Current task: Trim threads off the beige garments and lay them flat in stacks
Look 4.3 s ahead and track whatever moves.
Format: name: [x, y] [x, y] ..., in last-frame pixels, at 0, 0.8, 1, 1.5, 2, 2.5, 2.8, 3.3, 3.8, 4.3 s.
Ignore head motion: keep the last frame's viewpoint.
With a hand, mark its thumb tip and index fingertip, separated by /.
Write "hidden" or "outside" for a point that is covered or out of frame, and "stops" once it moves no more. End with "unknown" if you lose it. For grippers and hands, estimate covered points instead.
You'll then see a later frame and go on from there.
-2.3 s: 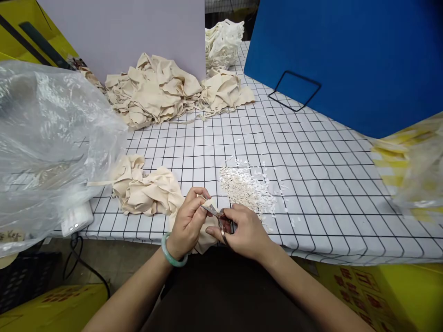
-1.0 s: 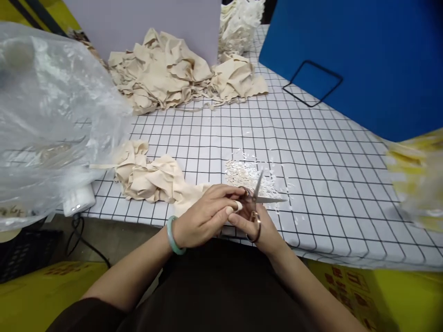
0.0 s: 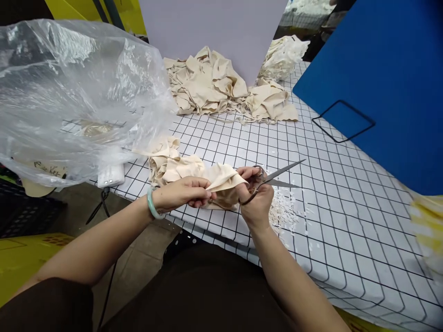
metal scissors: [263, 181] [244, 168] [245, 157] [247, 187] [248, 201] [245, 211] [246, 211] [258, 213] [307, 218] [254, 211]
beige garment: [223, 186] [219, 193] [219, 196] [221, 208] [226, 207] [241, 209] [243, 207] [225, 195] [228, 201] [218, 227]
left hand: [214, 196]/[216, 200] [212, 186]/[210, 204] [213, 188]/[214, 204] [218, 180]/[224, 193] [225, 181]/[230, 194] [241, 195]/[244, 210] [243, 196]/[246, 208] [258, 201]/[259, 215] [214, 178]/[211, 193] [201, 220]/[211, 220]
right hand: [236, 177]/[243, 180] [222, 183]/[223, 180] [222, 175]/[222, 172] [224, 197]/[225, 191] [225, 209]/[228, 209] [228, 222]/[244, 228] [229, 219]/[246, 227] [243, 218]/[267, 234] [281, 216]/[283, 210] [231, 220]/[240, 216]

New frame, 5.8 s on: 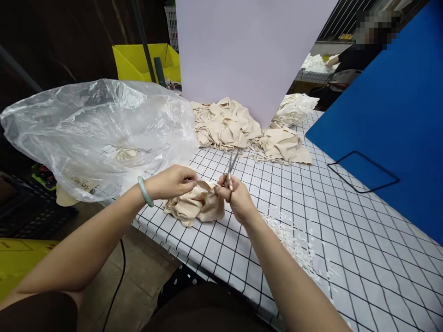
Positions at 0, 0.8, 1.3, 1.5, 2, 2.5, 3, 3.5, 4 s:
metal scissors: [229, 175] [269, 217] [243, 191] [250, 209] [264, 254] [264, 256] [276, 264] [332, 271] [237, 209]
beige garment: [206, 198] [220, 212] [227, 221] [231, 231] [229, 212] [231, 212] [238, 215] [253, 226] [222, 221]
left hand: [199, 186]/[198, 191] [246, 209]/[245, 224] [243, 210]/[244, 229] [233, 206]/[236, 223] [258, 232]/[259, 251] [260, 240]/[262, 256] [280, 251]/[279, 267] [242, 219]/[237, 240] [201, 211]/[199, 229]
right hand: [211, 188]/[218, 184] [242, 218]/[249, 209] [228, 206]/[225, 201] [231, 221]/[233, 219] [251, 267]/[274, 279] [251, 269]/[273, 280] [266, 269]/[287, 296] [301, 267]/[302, 259] [240, 217]/[242, 213]

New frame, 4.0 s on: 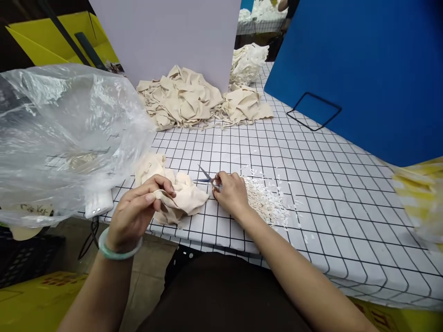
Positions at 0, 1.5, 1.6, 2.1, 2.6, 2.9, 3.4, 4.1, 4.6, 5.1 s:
metal scissors: [211, 181] [253, 153] [241, 156] [231, 149] [219, 202] [228, 217] [229, 217] [233, 217] [291, 213] [212, 178]
beige garment: [183, 196] [182, 155] [183, 155] [183, 164] [190, 177] [195, 177] [198, 178] [201, 179] [207, 178] [191, 191]
left hand: [157, 194]/[160, 212] [180, 161]/[174, 161] [185, 159]/[179, 160] [196, 174]/[201, 185] [195, 189]/[205, 201] [211, 201]/[217, 216] [217, 206]/[221, 220] [227, 209]/[233, 221] [233, 212]/[230, 221] [190, 166]/[191, 167]
right hand: [216, 187]/[216, 183] [243, 163]/[252, 160] [229, 165]/[239, 162] [207, 162]/[217, 156] [199, 214]/[207, 206] [217, 231]/[232, 226] [216, 231]/[239, 235] [224, 229]/[246, 238] [261, 220]/[272, 214] [212, 178]/[210, 175]

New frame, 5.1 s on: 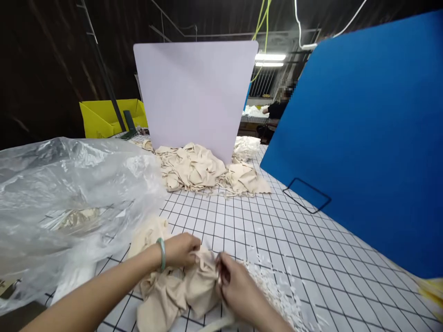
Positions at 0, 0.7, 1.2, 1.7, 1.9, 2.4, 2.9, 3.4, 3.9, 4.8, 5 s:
metal scissors: [220, 267] [183, 265] [193, 266] [183, 268] [204, 297] [244, 317] [223, 314] outside outside outside outside
beige garment: [158, 309] [165, 290] [165, 295] [161, 301] [160, 311] [183, 318] [193, 325] [176, 314] [183, 310] [199, 316] [195, 313]
left hand: [196, 243]/[197, 244] [149, 266]/[155, 265] [177, 300]/[186, 303] [178, 311]/[181, 312] [182, 297]/[188, 311] [208, 316]/[210, 330] [203, 319]/outside [218, 325]/outside outside outside outside
right hand: [220, 266]/[218, 262] [180, 276]/[183, 265] [185, 278]/[192, 270] [181, 278]/[186, 270] [188, 320]/[197, 305] [216, 331]/[230, 321] [201, 327]/[210, 321] outside outside outside outside

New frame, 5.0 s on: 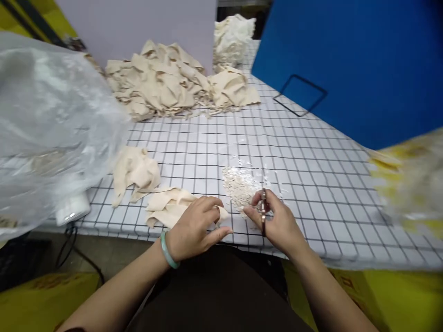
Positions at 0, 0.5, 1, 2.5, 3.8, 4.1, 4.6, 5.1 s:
metal scissors: [264, 201] [184, 187] [195, 171] [211, 203] [223, 209] [252, 210] [182, 179] [147, 164]
beige garment: [173, 207] [179, 221] [155, 222] [156, 218] [168, 212] [170, 213] [162, 191] hidden
left hand: [221, 220]/[217, 224] [164, 188]/[168, 192] [143, 187]/[156, 198] [195, 188]/[202, 202] [217, 201]/[221, 213] [219, 198]/[220, 212] [168, 183]/[173, 178] [126, 189]/[123, 187]
right hand: [239, 207]/[251, 206] [179, 200]/[183, 194] [167, 184]/[171, 176] [197, 218]/[215, 217] [210, 219]/[236, 228] [232, 213]/[243, 216] [171, 182]/[171, 178] [147, 178]/[152, 168]

